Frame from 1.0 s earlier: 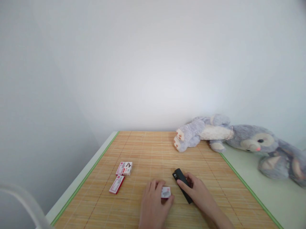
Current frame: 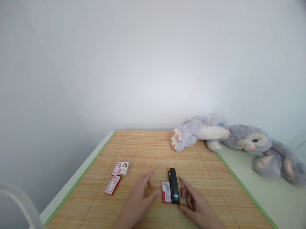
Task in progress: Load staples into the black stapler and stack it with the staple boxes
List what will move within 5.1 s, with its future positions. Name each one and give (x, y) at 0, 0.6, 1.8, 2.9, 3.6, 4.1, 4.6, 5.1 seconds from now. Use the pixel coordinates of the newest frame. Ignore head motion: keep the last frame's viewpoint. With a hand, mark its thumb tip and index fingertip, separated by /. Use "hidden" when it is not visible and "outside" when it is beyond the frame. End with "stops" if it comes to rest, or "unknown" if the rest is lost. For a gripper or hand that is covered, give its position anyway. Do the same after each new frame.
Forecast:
black stapler: (174, 186) (174, 186) (174, 186) (175, 185) (175, 185) (175, 185) (195, 181) (216, 178)
pink-bordered white staple box: (113, 184) (131, 196) (168, 190) hidden hidden hidden hidden hidden
pink-bordered white staple box: (117, 169) (117, 169) (117, 169) (169, 188) (168, 189) (168, 190) (189, 183) (210, 182)
small white staple box: (124, 168) (124, 168) (124, 168) (124, 168) (153, 169) (166, 173) (183, 169) (202, 168)
left hand: (153, 192)/(152, 173) (129, 203)/(127, 181) (142, 178)/(140, 160) (172, 204)/(173, 177) (152, 166)/(151, 165) (162, 171)/(161, 168) unknown
right hand: (182, 207)/(180, 180) (183, 204)/(178, 190) (183, 205)/(180, 183) (181, 206)/(176, 184) (175, 205)/(170, 181) (175, 206)/(169, 181) (196, 198)/(189, 182) (220, 198)/(211, 182)

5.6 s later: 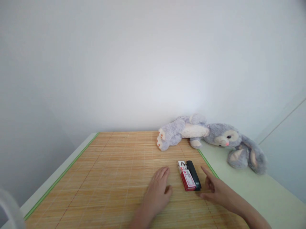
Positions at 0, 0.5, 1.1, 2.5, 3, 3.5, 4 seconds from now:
left hand: (169, 188)/(171, 170) (141, 193)/(136, 173) (142, 196)/(139, 175) unknown

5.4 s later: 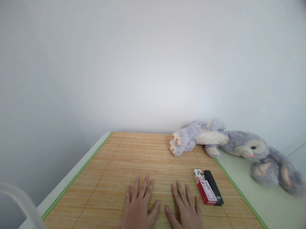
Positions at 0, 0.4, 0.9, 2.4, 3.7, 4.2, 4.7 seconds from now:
black stapler: (214, 187) (214, 187) (175, 187) (176, 191) (165, 186) (176, 188) (177, 189)
red and gray staple box: hidden hidden hidden (156, 196) (156, 214) (155, 215) (167, 215)
pink-bordered white staple box: (208, 191) (209, 193) (169, 192) (147, 168) stops
small white staple box: (199, 175) (200, 176) (168, 176) (161, 171) stops
left hand: (157, 200)/(154, 181) (204, 188)/(193, 175) (168, 179)/(167, 173) (142, 190)/(149, 178) (156, 217)/(156, 192) (150, 222)/(149, 197) (166, 228)/(166, 209)
right hand: (170, 206)/(174, 186) (220, 182)/(221, 173) (176, 186)/(176, 175) (176, 191)/(181, 179) (167, 182)/(166, 175) (202, 191)/(203, 184) (176, 213)/(171, 216)

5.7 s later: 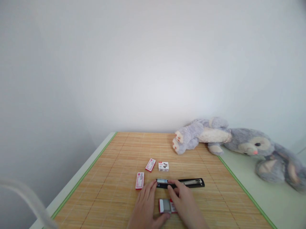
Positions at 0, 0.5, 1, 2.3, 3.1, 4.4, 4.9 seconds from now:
black stapler: (179, 183) (179, 183) (179, 183) (179, 183) (169, 181) (175, 178) (178, 175)
red and gray staple box: (171, 205) (168, 204) (166, 206) (168, 205) (168, 204) (152, 187) (151, 184)
left hand: (163, 214)/(158, 184) (161, 215)/(158, 185) (164, 217)/(165, 205) (167, 215)/(165, 191) (173, 214)/(166, 187) (152, 189)/(152, 181) (151, 185)/(150, 167)
right hand: (169, 185)/(167, 184) (161, 181)/(160, 182) (172, 207)/(168, 210) (174, 216)/(169, 202) (171, 182)/(177, 181) (175, 179)/(177, 179) (178, 176)/(179, 175)

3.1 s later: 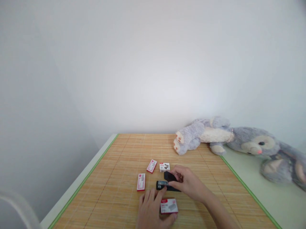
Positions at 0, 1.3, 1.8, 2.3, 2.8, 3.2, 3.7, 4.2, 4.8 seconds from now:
black stapler: (169, 183) (176, 179) (178, 176) (169, 166) (162, 176) (159, 184) (166, 195) (147, 193) (127, 180)
red and gray staple box: (169, 205) (152, 188) (152, 185) (152, 185) (146, 193) (141, 204) (142, 201) (137, 196) hidden
pink-bordered white staple box: (152, 166) (152, 166) (151, 165) (150, 167) (144, 174) (140, 181) (138, 181) (133, 180) (119, 170)
small white staple box: (164, 167) (164, 167) (164, 167) (158, 167) (152, 177) (150, 179) (146, 182) (140, 180) (124, 170)
left hand: (174, 216)/(166, 189) (153, 191)/(153, 182) (152, 187)/(151, 169) (151, 187)/(153, 169) (146, 195)/(145, 175) (141, 205)/(139, 182) (141, 204)/(144, 184) (136, 197)/(138, 182) (118, 182)/(122, 171)
right hand: (171, 183)/(177, 183) (175, 181)/(178, 180) (178, 177)/(180, 176) (168, 170)/(163, 165) (160, 183)/(156, 174) (153, 188)/(153, 183) (166, 203)/(167, 196) (149, 215)/(147, 201) (125, 198)/(128, 181)

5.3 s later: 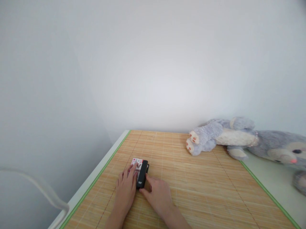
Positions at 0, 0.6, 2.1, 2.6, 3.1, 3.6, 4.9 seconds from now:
left hand: (134, 174)/(137, 164) (180, 192)/(180, 174) (179, 191)/(177, 172) (175, 191)/(175, 174) stops
right hand: (142, 190)/(144, 175) (188, 197)/(192, 179) (187, 195)/(191, 178) stops

